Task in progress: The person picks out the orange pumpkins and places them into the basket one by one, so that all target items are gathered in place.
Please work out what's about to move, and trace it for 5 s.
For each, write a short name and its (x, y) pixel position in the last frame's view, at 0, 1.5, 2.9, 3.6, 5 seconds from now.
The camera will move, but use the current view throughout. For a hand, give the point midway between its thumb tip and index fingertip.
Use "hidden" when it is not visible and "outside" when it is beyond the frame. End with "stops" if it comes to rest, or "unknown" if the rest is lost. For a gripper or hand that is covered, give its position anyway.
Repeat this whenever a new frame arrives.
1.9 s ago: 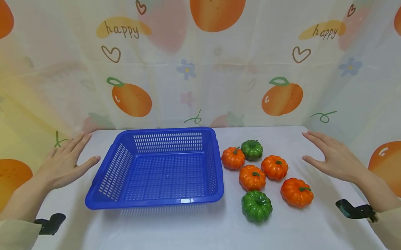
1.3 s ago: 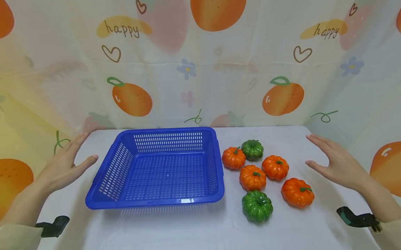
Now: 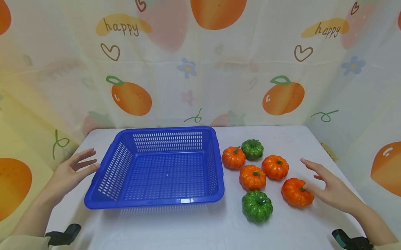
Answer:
orange pumpkin: (298, 193) (297, 192) (297, 181) (287, 169) (242, 148)
left hand: (94, 156) (101, 163) stops
right hand: (296, 173) (291, 188) (289, 177) (281, 166) (237, 145)

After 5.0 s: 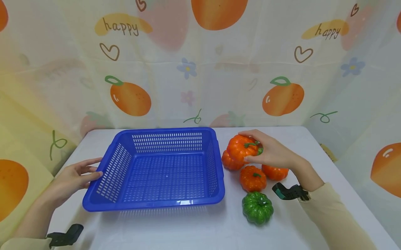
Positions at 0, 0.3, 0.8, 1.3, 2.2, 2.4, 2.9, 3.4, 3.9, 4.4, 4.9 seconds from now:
orange pumpkin: (243, 149) (232, 144) (215, 141) (197, 141) (170, 142) (167, 143) (166, 151) (165, 153) (155, 158) (151, 160) (147, 160)
right hand: (237, 146) (227, 142) (209, 139) (192, 138) (165, 140) (162, 142) (161, 149) (159, 150) (151, 155) (146, 157) (141, 157)

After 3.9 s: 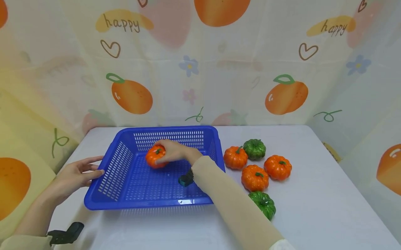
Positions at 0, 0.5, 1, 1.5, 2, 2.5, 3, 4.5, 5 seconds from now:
orange pumpkin: (157, 157) (152, 159) (148, 159) stops
right hand: (152, 154) (147, 156) (143, 156) (142, 156) (141, 155) (142, 147) (141, 144) (199, 136) (228, 133)

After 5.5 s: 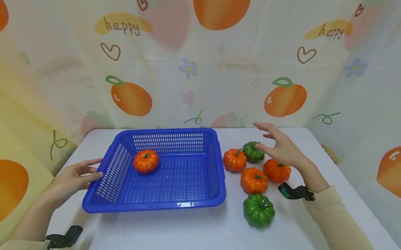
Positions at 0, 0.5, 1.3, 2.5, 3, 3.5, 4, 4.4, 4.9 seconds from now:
orange pumpkin: (276, 171) (276, 171) (276, 171) (277, 170) (276, 170) (278, 167) (276, 163) (274, 159) (266, 155)
right hand: (251, 136) (267, 144) (271, 159) (273, 166) (272, 166) (274, 163) (272, 160) (269, 157) (262, 152)

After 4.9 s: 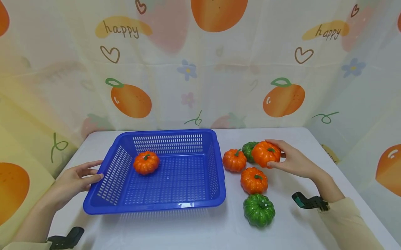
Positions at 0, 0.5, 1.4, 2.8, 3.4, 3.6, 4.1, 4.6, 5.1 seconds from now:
orange pumpkin: (266, 154) (257, 151) (235, 138) (196, 139) (183, 145) (181, 147) (176, 150) (175, 153) (178, 158)
right hand: (261, 152) (252, 148) (231, 136) (190, 138) (179, 144) (176, 145) (171, 149) (170, 151) (172, 155)

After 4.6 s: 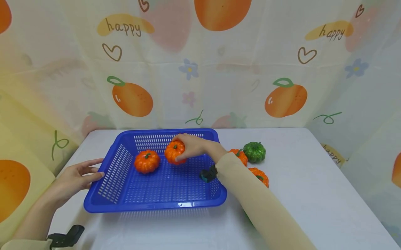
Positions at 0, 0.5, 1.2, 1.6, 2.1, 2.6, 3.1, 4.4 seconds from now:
orange pumpkin: (176, 153) (179, 157) stops
right hand: (171, 151) (173, 154) (174, 157) (176, 157) (176, 156) (178, 153) (177, 148) (202, 137)

